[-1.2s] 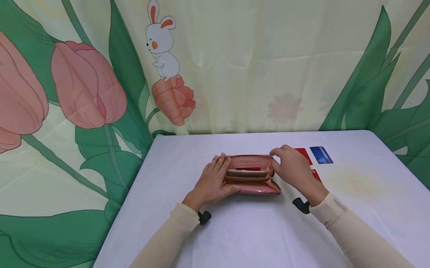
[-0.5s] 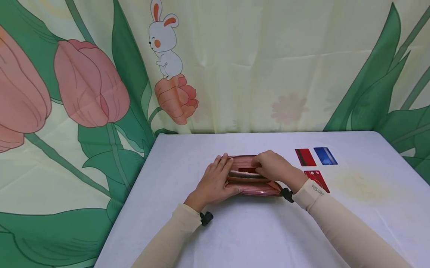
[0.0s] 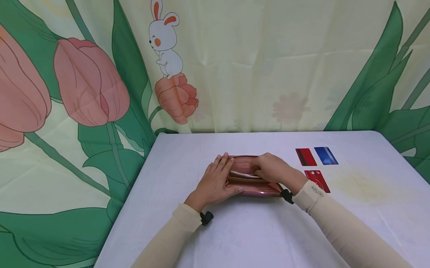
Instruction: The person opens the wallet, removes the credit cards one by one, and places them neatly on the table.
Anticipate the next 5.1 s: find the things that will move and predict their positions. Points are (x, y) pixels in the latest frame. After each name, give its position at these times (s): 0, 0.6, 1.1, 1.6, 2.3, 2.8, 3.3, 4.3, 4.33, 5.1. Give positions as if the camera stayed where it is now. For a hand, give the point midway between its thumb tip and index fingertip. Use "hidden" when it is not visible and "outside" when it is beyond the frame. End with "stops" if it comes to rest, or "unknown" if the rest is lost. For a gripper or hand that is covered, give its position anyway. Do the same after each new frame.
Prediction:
red VIP card: (250, 170) (252, 169) (262, 156) (301, 152) (339, 171) (343, 178) (343, 181) stops
right hand: (257, 174) (259, 170) (274, 155) (311, 150) (352, 170) (355, 179) (358, 181) (331, 160) (329, 159) (272, 173)

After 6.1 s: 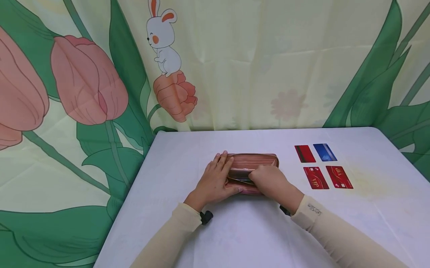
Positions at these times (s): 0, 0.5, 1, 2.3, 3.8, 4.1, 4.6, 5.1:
white card with black stripe: hidden hidden (242, 172) (331, 195) (334, 213) stops
right hand: (260, 182) (259, 179) (259, 177) (341, 194) (354, 209) (344, 199) (313, 179) (265, 176)

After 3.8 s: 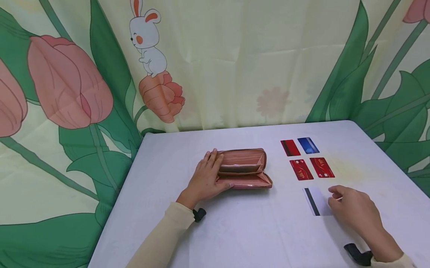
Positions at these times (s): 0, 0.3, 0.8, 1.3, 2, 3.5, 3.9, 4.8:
blue card with grey stripe: hidden hidden hidden hidden hidden (253, 161) (274, 158) (334, 179)
right hand: (337, 197) (327, 188) (298, 171) (253, 171) (246, 173) (260, 162) (284, 158) (348, 180)

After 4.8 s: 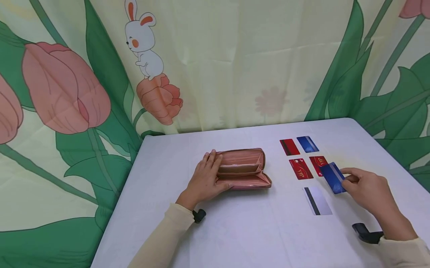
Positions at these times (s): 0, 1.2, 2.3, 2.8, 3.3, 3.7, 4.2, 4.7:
blue card with grey stripe: (334, 178) (340, 201) stops
right hand: (348, 179) (356, 201) (261, 161) (255, 166) (256, 169) (256, 170) (255, 169) (251, 161)

